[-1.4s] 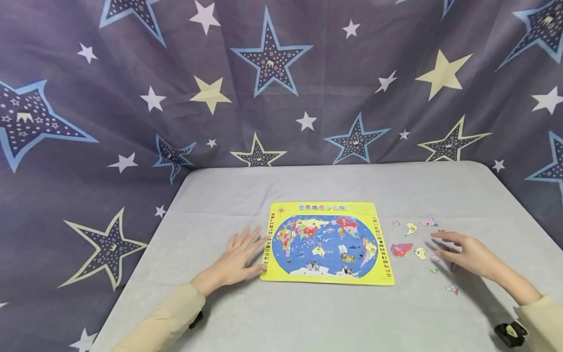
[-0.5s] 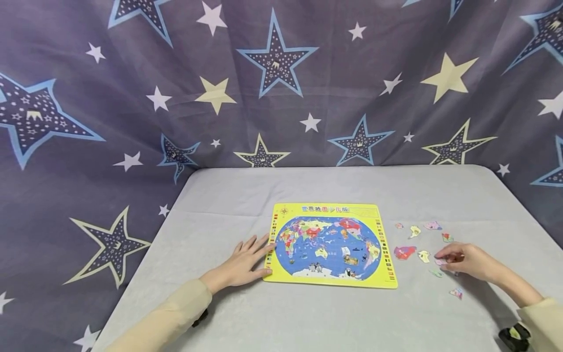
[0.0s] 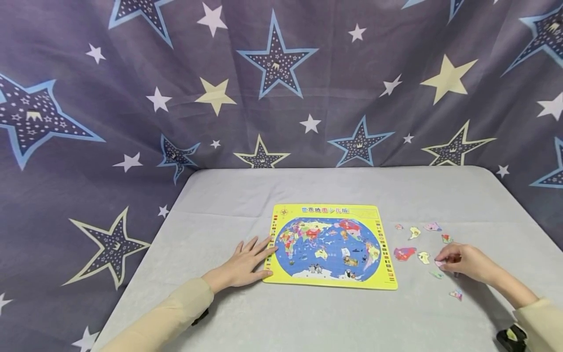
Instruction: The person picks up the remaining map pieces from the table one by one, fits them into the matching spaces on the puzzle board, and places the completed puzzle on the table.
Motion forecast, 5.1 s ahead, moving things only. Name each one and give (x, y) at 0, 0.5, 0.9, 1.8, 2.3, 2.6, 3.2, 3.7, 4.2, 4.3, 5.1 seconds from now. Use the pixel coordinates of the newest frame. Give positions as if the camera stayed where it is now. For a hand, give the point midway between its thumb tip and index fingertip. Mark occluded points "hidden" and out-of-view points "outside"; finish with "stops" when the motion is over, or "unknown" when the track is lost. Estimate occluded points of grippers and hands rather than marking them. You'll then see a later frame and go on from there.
small pale pink map piece: (440, 263) (439, 263) (423, 254) (374, 229) (353, 225) (345, 223) (338, 224) stops
right hand: (431, 262) (430, 264) (417, 253) (364, 228) (348, 222) (340, 221) (333, 221) stops

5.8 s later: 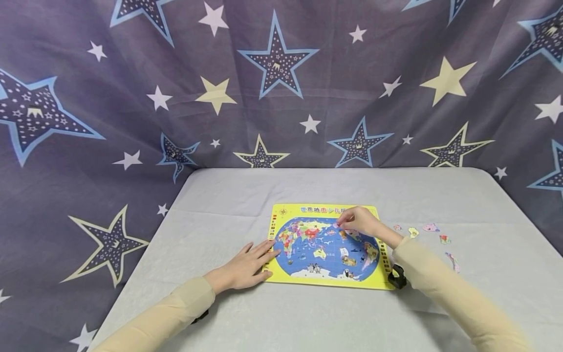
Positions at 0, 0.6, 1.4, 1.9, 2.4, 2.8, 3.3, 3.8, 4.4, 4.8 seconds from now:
right hand: (333, 224) (354, 222) (384, 245) (387, 251) (389, 255) (389, 256) (389, 255) (390, 255) (392, 255) (393, 251)

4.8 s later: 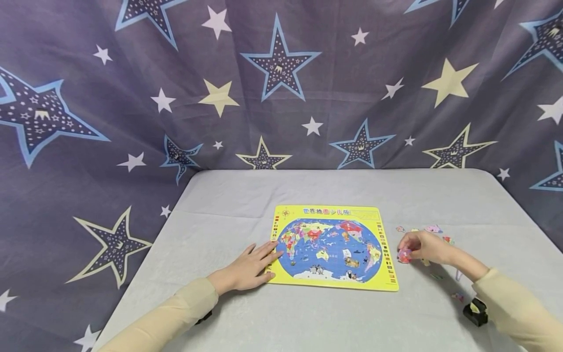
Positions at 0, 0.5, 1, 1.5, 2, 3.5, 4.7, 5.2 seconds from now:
large red map piece: (406, 255) (405, 251) (400, 242) (388, 236) (372, 231) (352, 226) stops
right hand: (396, 253) (397, 247) (393, 239) (380, 233) (363, 226) (343, 220) (340, 223) (342, 225)

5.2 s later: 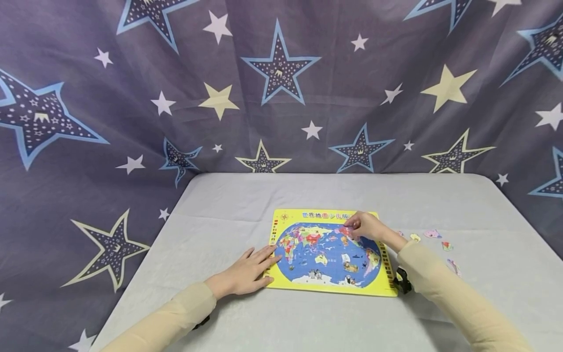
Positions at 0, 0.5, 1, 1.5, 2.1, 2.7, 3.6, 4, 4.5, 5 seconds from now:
right hand: (341, 229) (340, 229) (342, 230) (357, 228) (377, 225) (400, 226) (421, 231) stops

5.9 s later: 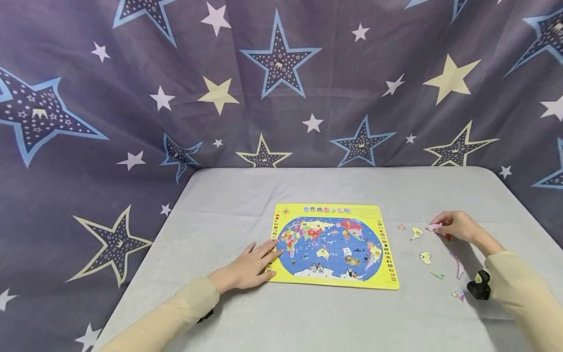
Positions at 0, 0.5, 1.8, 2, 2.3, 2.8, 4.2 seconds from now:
wide pink map piece: (435, 227) (435, 227) (408, 219) (401, 219) (393, 218) (378, 221) (357, 229)
right hand: (427, 227) (427, 227) (400, 218) (394, 217) (386, 217) (371, 220) (352, 226)

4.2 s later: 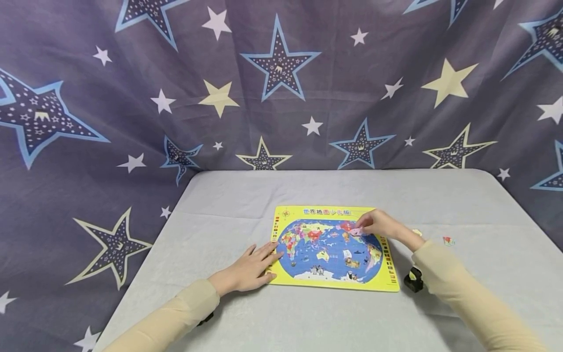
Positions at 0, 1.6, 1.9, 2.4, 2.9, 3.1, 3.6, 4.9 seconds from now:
right hand: (352, 229) (350, 232) (350, 232) (350, 233) (357, 232) (363, 230) (378, 229) (422, 249)

